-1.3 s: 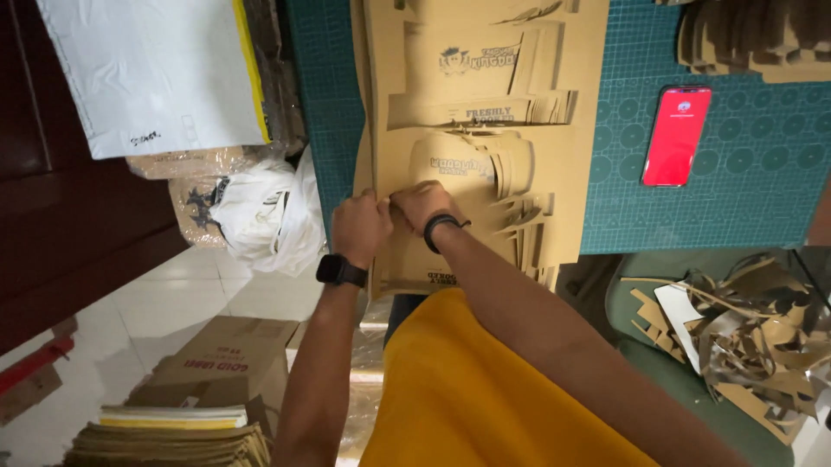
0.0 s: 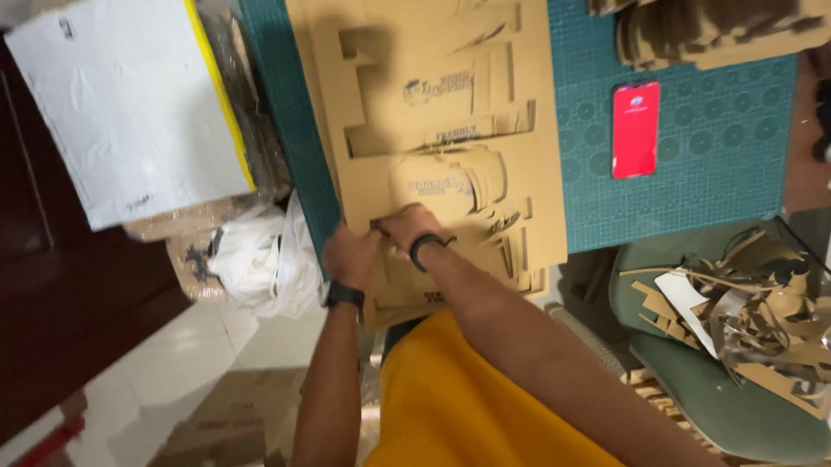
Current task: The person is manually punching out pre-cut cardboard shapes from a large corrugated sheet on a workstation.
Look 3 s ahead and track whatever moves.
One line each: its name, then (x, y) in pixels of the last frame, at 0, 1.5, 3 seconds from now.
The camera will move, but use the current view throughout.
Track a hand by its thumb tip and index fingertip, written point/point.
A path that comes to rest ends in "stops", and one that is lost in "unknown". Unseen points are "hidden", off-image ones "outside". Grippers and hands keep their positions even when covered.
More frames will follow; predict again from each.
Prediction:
left hand: (378, 235)/(357, 228) (394, 237)/(387, 243) (399, 221)/(389, 215)
right hand: (382, 229)/(386, 241) (416, 256)/(425, 253) (399, 265)/(408, 256)

